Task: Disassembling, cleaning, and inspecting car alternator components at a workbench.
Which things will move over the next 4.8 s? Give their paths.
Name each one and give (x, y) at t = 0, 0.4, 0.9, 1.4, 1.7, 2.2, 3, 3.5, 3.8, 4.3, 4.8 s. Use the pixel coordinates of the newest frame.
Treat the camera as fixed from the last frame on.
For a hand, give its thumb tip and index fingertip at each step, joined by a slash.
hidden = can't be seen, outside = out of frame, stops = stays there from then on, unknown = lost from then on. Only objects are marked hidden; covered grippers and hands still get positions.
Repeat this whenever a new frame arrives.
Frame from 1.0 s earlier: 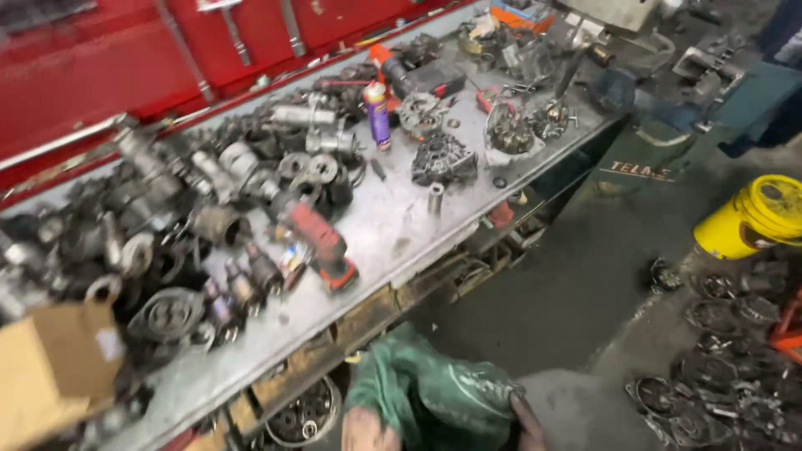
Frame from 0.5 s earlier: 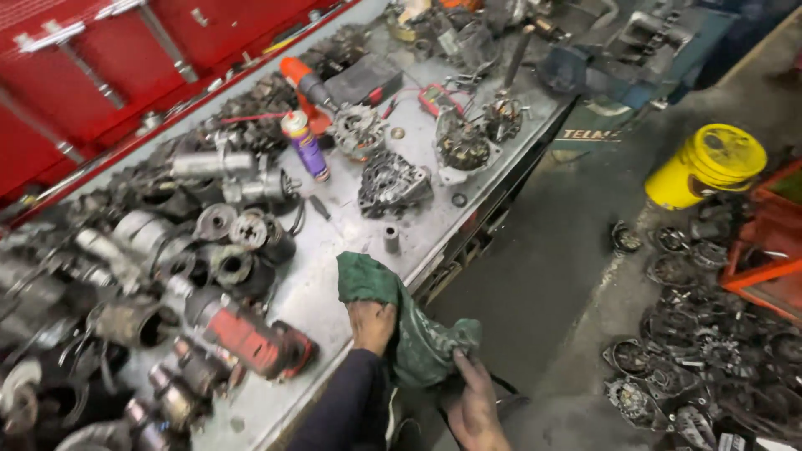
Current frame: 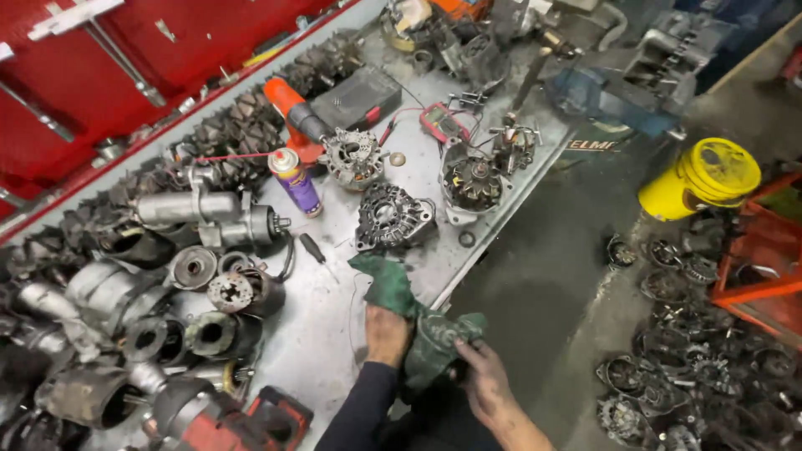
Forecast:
green cloth rag: (420, 323) (426, 309) (413, 306) (406, 315) (386, 342) (386, 340) (388, 334) (393, 328) stops
cylindrical steel socket: (380, 281) (380, 281) (380, 281) (380, 281) (356, 263) (354, 272) (488, 157) (476, 168) stops
wooden-handled hammer: (528, 84) (528, 84) (528, 84) (528, 84) (528, 84) (528, 84) (528, 84) (525, 98) (541, 70) (515, 142) (513, 130)
left hand: (401, 314)/(395, 311) (399, 309)/(389, 300) (370, 326)/(353, 318) (373, 350)/(355, 355) (358, 367)/(340, 367) (349, 373)/(335, 362) (364, 347)/(344, 355) (369, 340)/(347, 347) (375, 341)/(357, 349) (378, 338)/(359, 345) (379, 336)/(359, 342)
right hand: (462, 340)/(457, 337) (457, 299)/(451, 304) (458, 290)/(454, 295) (448, 287)/(451, 275) (376, 269)/(360, 261) (361, 266)/(359, 255) (493, 151)/(496, 119) (528, 95)/(527, 88) (557, 92)/(569, 87) (541, 155)/(545, 137) (535, 147)/(542, 133)

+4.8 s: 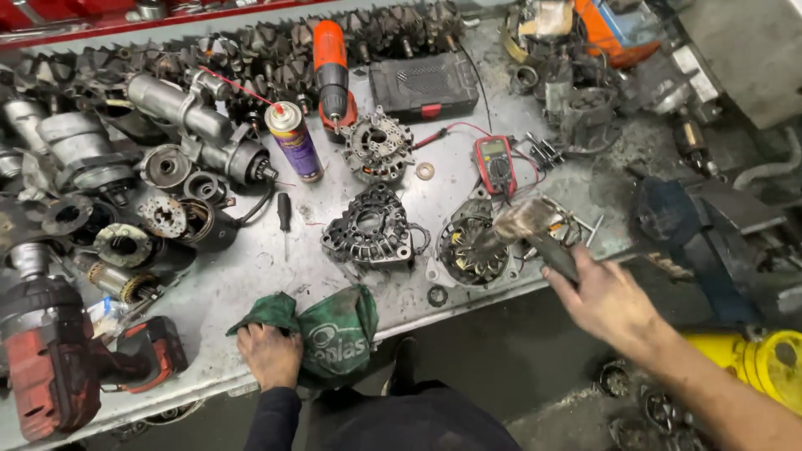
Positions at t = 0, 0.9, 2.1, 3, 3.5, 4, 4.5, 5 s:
green cloth rag: (320, 333) (319, 333) (317, 334) (279, 343) (288, 349) (283, 352) (260, 364) (268, 361)
cylindrical steel socket: (487, 241) (487, 241) (487, 241) (463, 168) (458, 172) stops
wooden-handled hammer: (541, 236) (534, 230) (611, 213) stops
alternator rotor with fan in housing: (472, 251) (472, 251) (472, 251) (472, 251) (473, 253) (469, 248) (472, 250) (460, 240)
left hand: (295, 335)/(273, 329) (294, 334)/(271, 332) (291, 342)/(273, 327) (257, 360)/(248, 341) (267, 367)/(266, 346) (255, 377)/(261, 351) (230, 389)/(241, 361) (248, 362)/(262, 336)
right hand: (552, 271)/(574, 257) (552, 268)/(577, 260) (505, 255)/(531, 210) (455, 167)/(483, 153) (472, 231)/(503, 211) (475, 246)/(501, 241) (486, 233)/(514, 239) (308, 379)/(311, 353)

